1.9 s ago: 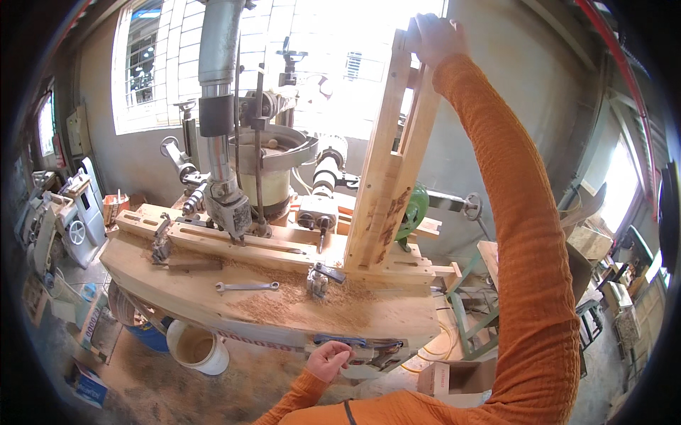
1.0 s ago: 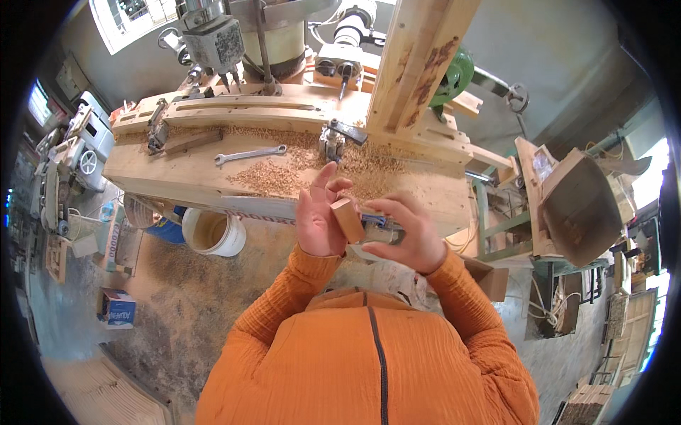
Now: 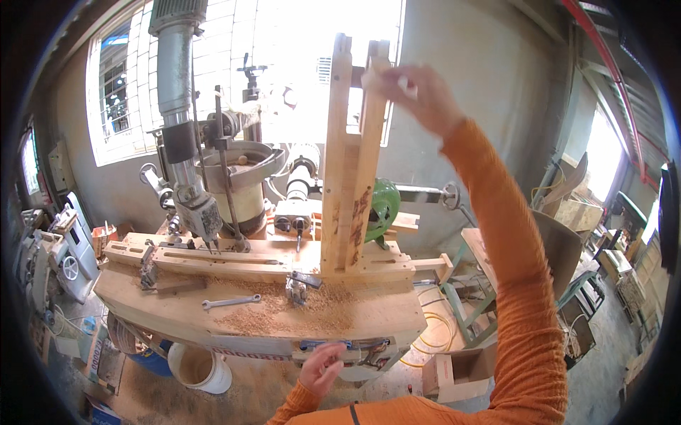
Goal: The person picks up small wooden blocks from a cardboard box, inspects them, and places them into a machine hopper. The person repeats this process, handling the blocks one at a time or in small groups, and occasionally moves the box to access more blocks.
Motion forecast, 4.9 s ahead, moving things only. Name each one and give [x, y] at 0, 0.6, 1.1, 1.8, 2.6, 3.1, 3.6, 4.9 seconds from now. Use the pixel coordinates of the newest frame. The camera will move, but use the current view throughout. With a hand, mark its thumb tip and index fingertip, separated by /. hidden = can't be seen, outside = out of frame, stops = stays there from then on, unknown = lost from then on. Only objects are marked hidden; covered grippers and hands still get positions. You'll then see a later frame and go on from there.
small wooden block: [378, 79] [353, 37] [358, 49] [369, 52] hidden hidden hidden hidden
left hand: [339, 365]/[342, 349] [323, 374]/[326, 366] [331, 377]/[333, 368] [332, 386]/[331, 374] [339, 389]/[338, 381] [336, 388]/[336, 380] [335, 387]/[336, 380] [435, 366]/[438, 365]
right hand: [384, 89]/[381, 72] [356, 32]/[353, 26] [366, 40]/[359, 39] [381, 38]/[372, 32] unknown

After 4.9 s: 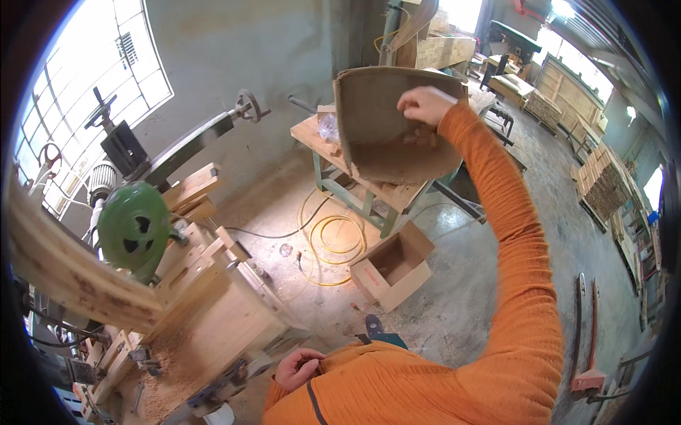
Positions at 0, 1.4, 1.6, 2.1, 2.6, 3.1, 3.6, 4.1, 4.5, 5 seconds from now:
small wooden blocks (bunch): [419, 137] [400, 144] [402, 144] [411, 143] [362, 285] [344, 329] [344, 378] [360, 399] stops
left hand: [316, 362]/[321, 356] [379, 286]/[376, 284] [379, 288]/[376, 286] [384, 276]/[383, 275] [355, 276]/[347, 271] [338, 338]/[325, 327] [340, 396]/[326, 390] [356, 416]/[339, 400] [364, 418]/[345, 398] [361, 414]/[349, 403]
right hand: [405, 114]/[401, 108] [409, 144]/[402, 134] [406, 145]/[400, 137] [421, 132]/[411, 131] [367, 284]/[350, 270] [360, 333]/[340, 319] [355, 385]/[331, 367] [370, 413]/[349, 410] [374, 405]/[353, 401] [372, 399]/[355, 394]

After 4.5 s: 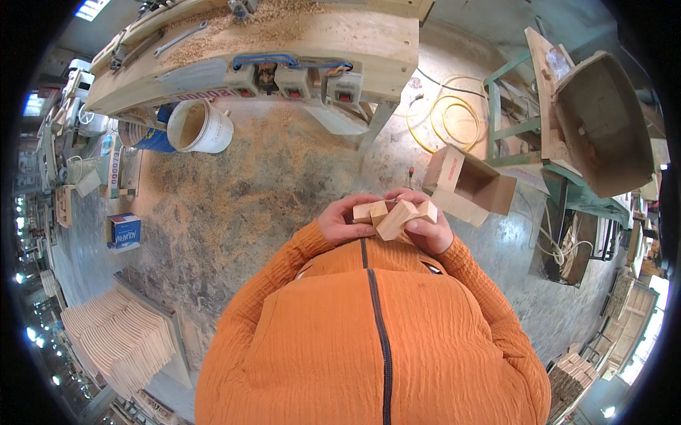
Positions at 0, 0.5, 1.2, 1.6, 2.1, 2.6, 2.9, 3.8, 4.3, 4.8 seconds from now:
small wooden blocks (bunch): [395, 217] [391, 214] [375, 199] [370, 190] [371, 201] [367, 209] [368, 208] [383, 227] [386, 220] [442, 195]
left hand: [372, 234]/[378, 198] [371, 228]/[380, 205] [371, 211]/[373, 187] [364, 202]/[355, 187] [355, 205]/[355, 198] [356, 214]/[355, 208] [359, 218]/[355, 209] [368, 233]/[371, 214] [371, 232]/[371, 214] [399, 196]/[404, 179]
right hand: [410, 228]/[398, 203] [408, 223]/[405, 199] [382, 205]/[387, 186] [372, 199]/[376, 180] [370, 202]/[377, 187] [367, 209]/[374, 195] [368, 211]/[374, 196] [383, 233]/[396, 216] [384, 229]/[397, 210] [439, 200]/[445, 185]

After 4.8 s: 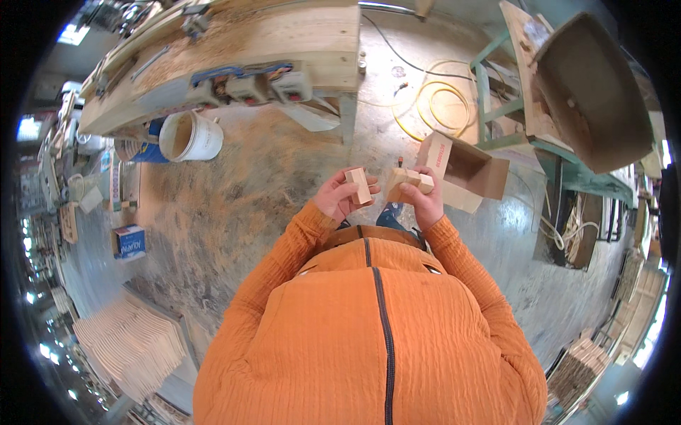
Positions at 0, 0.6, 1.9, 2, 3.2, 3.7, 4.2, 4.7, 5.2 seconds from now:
small wooden blocks (bunch): [405, 183] [473, 224] [468, 175] [467, 174] [436, 146] [421, 161] outside hidden hidden
left hand: [356, 188]/[364, 170] [427, 175]/[426, 176] [462, 181]/[471, 164] [459, 180]/[468, 162] [418, 127]/[436, 136] [392, 128]/[417, 139] [344, 131]/[357, 134] [280, 146]/[289, 144] [270, 143]/[280, 140]
right hand: [402, 188]/[410, 173] [464, 219]/[471, 216] [474, 188]/[479, 167] [472, 186]/[478, 166] [438, 169]/[447, 128] [424, 179]/[425, 138] [400, 6]/outside unknown

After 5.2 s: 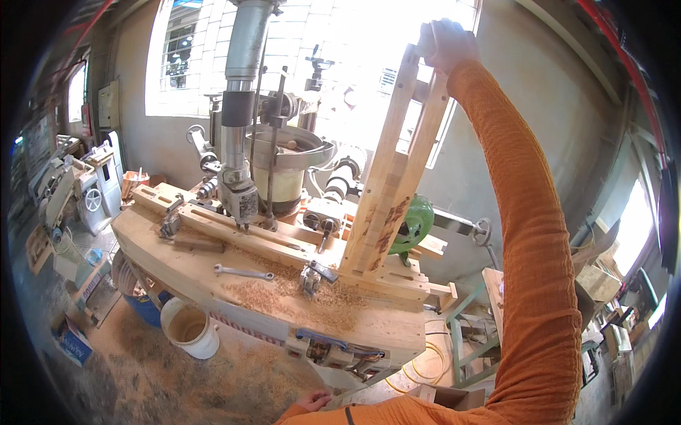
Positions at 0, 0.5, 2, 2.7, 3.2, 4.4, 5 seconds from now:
small wooden blocks (bunch): [428, 42] [428, 57] hidden hidden hidden hidden hidden
pair of small wooden blocks: hidden hidden [541, 332] [532, 317] [495, 348] [448, 369] [451, 381]
left hand: [329, 395]/[330, 393] [332, 396]/[331, 395] [419, 398]/[416, 393] [444, 391]/[439, 388] [498, 355]/[497, 341] [449, 372]/[443, 368] [440, 375]/[447, 376]
right hand: [430, 53]/[433, 29] [433, 70]/[430, 44] [546, 333]/[550, 329] [533, 320]/[536, 313] [495, 356]/[497, 343] [456, 378]/[461, 361] [459, 388]/[457, 371]

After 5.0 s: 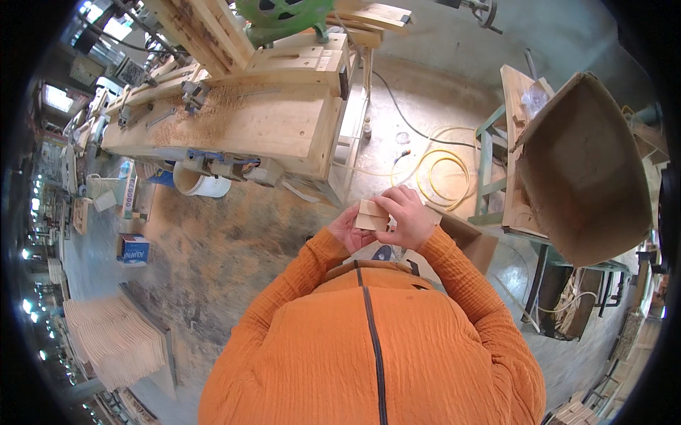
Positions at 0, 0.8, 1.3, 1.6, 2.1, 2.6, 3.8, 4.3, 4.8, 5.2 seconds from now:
pair of small wooden blocks: [372, 216] [255, 160] [122, 128] hidden hidden hidden hidden hidden hidden hidden
left hand: [355, 201]/[378, 204] [267, 162]/[274, 154] [132, 124]/[133, 105] [132, 141]/[132, 122] [193, 192]/[197, 184] [206, 200]/[214, 192] [482, 310]/[474, 322] [566, 243]/[561, 258] [572, 228]/[568, 234] [564, 231]/[563, 236]
right hand: [381, 231]/[376, 200] [269, 177]/[246, 152] [126, 130]/[108, 126] unknown

